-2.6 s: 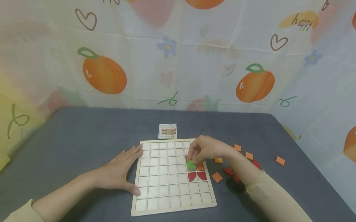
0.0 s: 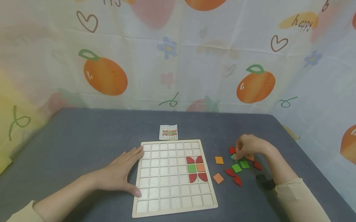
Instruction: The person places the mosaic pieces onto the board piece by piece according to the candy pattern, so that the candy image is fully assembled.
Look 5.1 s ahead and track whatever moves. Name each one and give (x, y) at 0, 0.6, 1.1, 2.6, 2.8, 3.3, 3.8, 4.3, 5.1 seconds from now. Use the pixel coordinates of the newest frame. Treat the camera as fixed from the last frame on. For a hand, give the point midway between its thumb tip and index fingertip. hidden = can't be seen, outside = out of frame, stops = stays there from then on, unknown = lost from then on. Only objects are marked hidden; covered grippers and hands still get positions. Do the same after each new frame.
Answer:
teal green square tile: (234, 157) (233, 156) (223, 155) (183, 168) stops
right hand: (233, 158) (230, 155) (219, 154) (178, 165) (178, 166) (178, 166) (178, 165) (184, 149) (225, 155)

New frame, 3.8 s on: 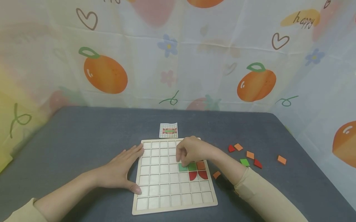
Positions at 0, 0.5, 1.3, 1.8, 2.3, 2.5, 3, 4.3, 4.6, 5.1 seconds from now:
green square tile: (245, 162) (245, 162) (245, 162) (245, 162) (243, 161) (243, 161) (237, 157) (191, 158) (186, 158) (175, 153)
right hand: (178, 163) (184, 147) (225, 153) (240, 160) (239, 161) (239, 160) (233, 157) (187, 158) (181, 158) (171, 153)

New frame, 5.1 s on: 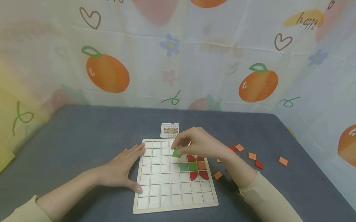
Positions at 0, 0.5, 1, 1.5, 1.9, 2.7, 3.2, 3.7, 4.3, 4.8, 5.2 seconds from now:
green square tile: (177, 152) (171, 153) (174, 166) stops
right hand: (172, 152) (167, 152) (170, 162) (171, 162) (170, 161) (191, 149) (217, 154) (232, 163) (234, 167) (236, 166) (238, 163)

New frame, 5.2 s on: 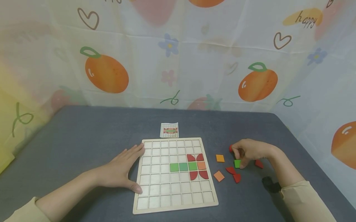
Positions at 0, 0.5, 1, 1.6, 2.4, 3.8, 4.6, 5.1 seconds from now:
green square tile: (238, 163) (237, 163) (230, 159) (215, 152) (190, 157) (165, 167) stops
right hand: (237, 162) (236, 162) (226, 160) (208, 152) (185, 156) (161, 164) stops

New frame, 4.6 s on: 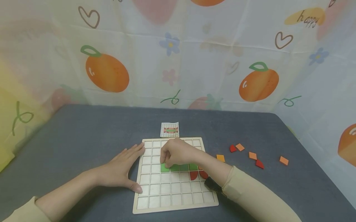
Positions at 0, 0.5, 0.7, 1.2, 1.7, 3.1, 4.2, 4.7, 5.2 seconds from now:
yellow-orange square tile: (220, 158) (220, 158) (220, 158) (220, 158) (220, 158) (221, 158) (221, 157) (217, 156) (207, 158)
right hand: (162, 165) (161, 166) (158, 165) (167, 152) (187, 138) (216, 156) (217, 154) (212, 154) (201, 157)

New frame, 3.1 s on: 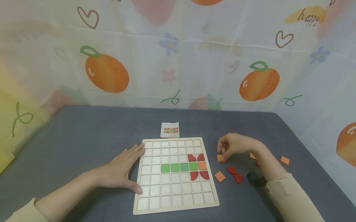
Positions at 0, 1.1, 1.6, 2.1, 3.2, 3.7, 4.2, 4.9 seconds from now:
yellow-orange square tile: (221, 158) (221, 157) (218, 156) (207, 158) (185, 175) stops
right hand: (217, 156) (218, 154) (212, 154) (201, 157) (181, 172) (182, 173) (182, 174) (187, 169)

